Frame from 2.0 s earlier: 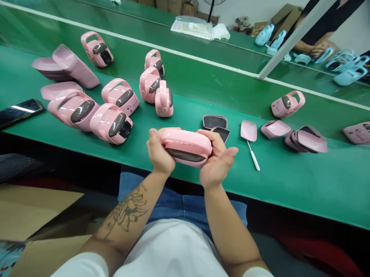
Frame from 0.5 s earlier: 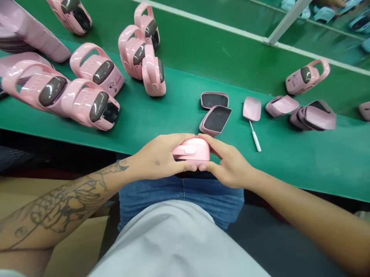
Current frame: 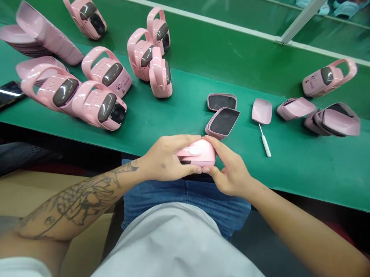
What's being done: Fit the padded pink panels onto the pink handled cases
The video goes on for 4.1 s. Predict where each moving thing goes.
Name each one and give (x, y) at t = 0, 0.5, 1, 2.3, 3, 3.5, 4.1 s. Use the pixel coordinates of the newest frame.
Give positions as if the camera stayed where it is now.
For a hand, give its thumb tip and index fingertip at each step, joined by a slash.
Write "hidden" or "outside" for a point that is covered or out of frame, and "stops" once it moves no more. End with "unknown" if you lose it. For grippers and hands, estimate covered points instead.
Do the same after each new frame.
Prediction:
pink handled case: (197, 154) (209, 161) (194, 160) (191, 147) (187, 149) (230, 125) (242, 86)
left hand: (204, 172)/(206, 140) (199, 188)/(199, 142) (193, 178)/(196, 140) (170, 138)/(177, 124) (157, 121)/(181, 123) unknown
right hand: (202, 169)/(203, 137) (227, 177)/(224, 148) (193, 177)/(204, 139) (185, 162)/(208, 133) (178, 170)/(201, 137) (211, 134)/(231, 77) (247, 78)/(272, 63)

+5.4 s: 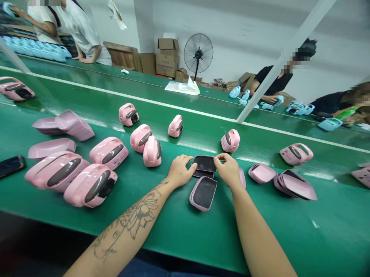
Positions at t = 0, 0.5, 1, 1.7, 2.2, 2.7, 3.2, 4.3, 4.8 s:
pink handled case: (176, 126) (176, 126) (181, 123) (196, 177) (162, 231) (162, 244) (164, 251) (170, 254) (168, 260)
padded pink panel: (205, 163) (222, 155) (232, 152) (244, 176) (187, 234) (177, 244) (176, 252) (182, 256) (180, 264)
left hand: (195, 163)/(195, 160) (207, 156)/(207, 147) (190, 123)/(185, 120) (193, 181)/(196, 164) (168, 226)/(168, 202) (175, 248)/(171, 212) (179, 266)/(172, 214) (189, 265)/(178, 217) outside/(174, 224)
right hand: (213, 157)/(215, 161) (241, 147)/(219, 148) (253, 149)/(229, 144) (287, 186)/(243, 162) outside/(193, 203) outside/(187, 219) outside/(185, 227) outside/(187, 237) outside/(182, 248)

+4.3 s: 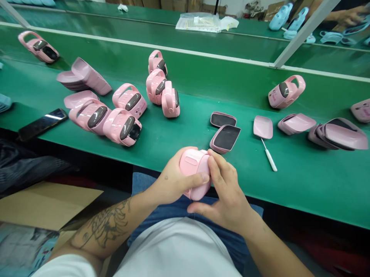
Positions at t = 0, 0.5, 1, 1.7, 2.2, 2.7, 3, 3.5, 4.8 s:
pink handled case: (193, 172) (191, 176) (190, 179) (189, 176) (190, 173) (185, 173) (186, 177) (187, 163) (197, 165)
padded pink panel: (202, 177) (200, 181) (200, 185) (198, 182) (201, 176) (195, 178) (195, 182) (192, 169) (196, 176)
left hand: (211, 175)/(198, 151) (208, 183)/(195, 155) (206, 184)/(194, 158) (206, 178)/(196, 157) (209, 170)/(199, 156) (205, 181)/(191, 150) (208, 185)/(192, 155) (178, 174)/(176, 139) (166, 148)/(187, 151)
right hand: (186, 209)/(209, 157) (187, 205)/(205, 163) (190, 204)/(205, 166) (187, 214)/(205, 162) (194, 197)/(206, 155) (189, 197)/(199, 159) (189, 201)/(198, 167) (213, 179)/(200, 151) (235, 166)/(209, 148)

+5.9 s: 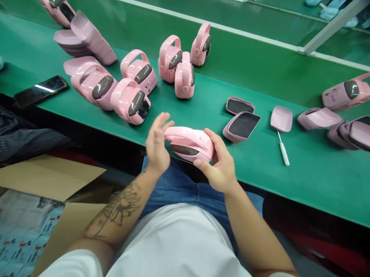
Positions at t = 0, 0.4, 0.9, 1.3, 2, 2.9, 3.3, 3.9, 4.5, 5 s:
pink handled case: (190, 144) (188, 155) (181, 152) (179, 142) (185, 142) (230, 154) (298, 46) (294, 53) (319, 59) (319, 59)
padded pink panel: (188, 156) (189, 167) (180, 161) (177, 149) (185, 148) (226, 168) (287, 53) (288, 56) (313, 65) (313, 65)
padded pink panel: (240, 106) (240, 106) (240, 106) (240, 106) (240, 106) (240, 106) (240, 106) (238, 101) (239, 106) (247, 95)
left hand: (154, 127)/(169, 115) (197, 174)/(204, 137) (198, 170)/(204, 144) (197, 167)/(199, 138) (199, 166)/(197, 140) (204, 169)/(218, 138) (231, 94)/(232, 84) (228, 99)/(229, 94) (228, 100)/(227, 99) (232, 95)/(234, 89)
right hand: (193, 161)/(204, 131) (195, 166)/(192, 132) (193, 167)/(187, 143) (192, 161)/(187, 137) (194, 164)/(191, 135) (216, 179)/(238, 143) (273, 68)/(290, 54) (282, 69)/(289, 68) (247, 102)/(251, 100) (257, 89)/(260, 96)

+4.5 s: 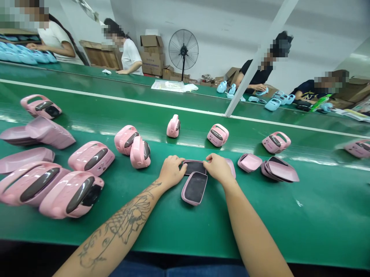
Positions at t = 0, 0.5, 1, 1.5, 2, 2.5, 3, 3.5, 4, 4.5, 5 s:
pink handled case: (173, 126) (173, 126) (173, 126) (182, 133) (178, 206) (155, 233) (156, 247) (160, 256) (162, 261) (166, 250) (163, 261)
padded pink panel: (195, 167) (196, 160) (218, 145) (234, 145) (209, 196) (167, 255) (162, 271) outside outside outside outside
left hand: (185, 164)/(185, 161) (186, 161)/(187, 154) (188, 137)/(187, 128) (185, 130)/(180, 129) (167, 246)/(173, 193) (144, 248)/(156, 220) outside/(163, 229) outside/(158, 228) outside/(163, 235) outside/(167, 233) outside/(160, 230)
right hand: (201, 161)/(204, 158) (202, 154)/(206, 159) (234, 141)/(211, 139) (256, 141)/(228, 132) (240, 196)/(206, 178) outside/(173, 215) outside/(168, 237) outside/(164, 251) outside/(165, 255) outside/(169, 243) outside

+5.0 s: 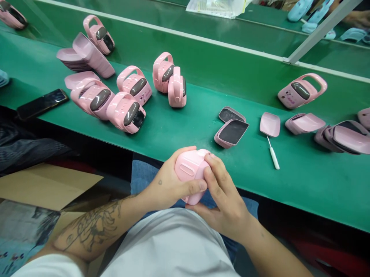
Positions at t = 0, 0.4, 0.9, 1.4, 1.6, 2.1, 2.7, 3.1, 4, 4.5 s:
pink handled case: (191, 175) (188, 150) (204, 158) (205, 163) (206, 165) (211, 170) (203, 161) (194, 166) (206, 156) (208, 155)
padded pink panel: (199, 180) (192, 152) (199, 169) (196, 176) (197, 179) (202, 183) (197, 175) (188, 180) (208, 168) (209, 166)
left hand: (209, 184)/(197, 150) (182, 144)/(190, 131) (195, 168)/(191, 139) (196, 175)/(194, 144) (199, 175)/(195, 145) (201, 182)/(197, 147) (179, 133)/(194, 140) (169, 140)/(193, 147) (201, 179)/(207, 137) (210, 169)/(210, 144)
right hand: (189, 202)/(206, 170) (213, 167)/(213, 146) (222, 167)/(214, 149) (219, 176)/(214, 152) (218, 180)/(214, 156) (218, 192)/(221, 160) (214, 178)/(212, 149) (196, 196)/(209, 159) (203, 176)/(211, 141) (210, 169)/(210, 142)

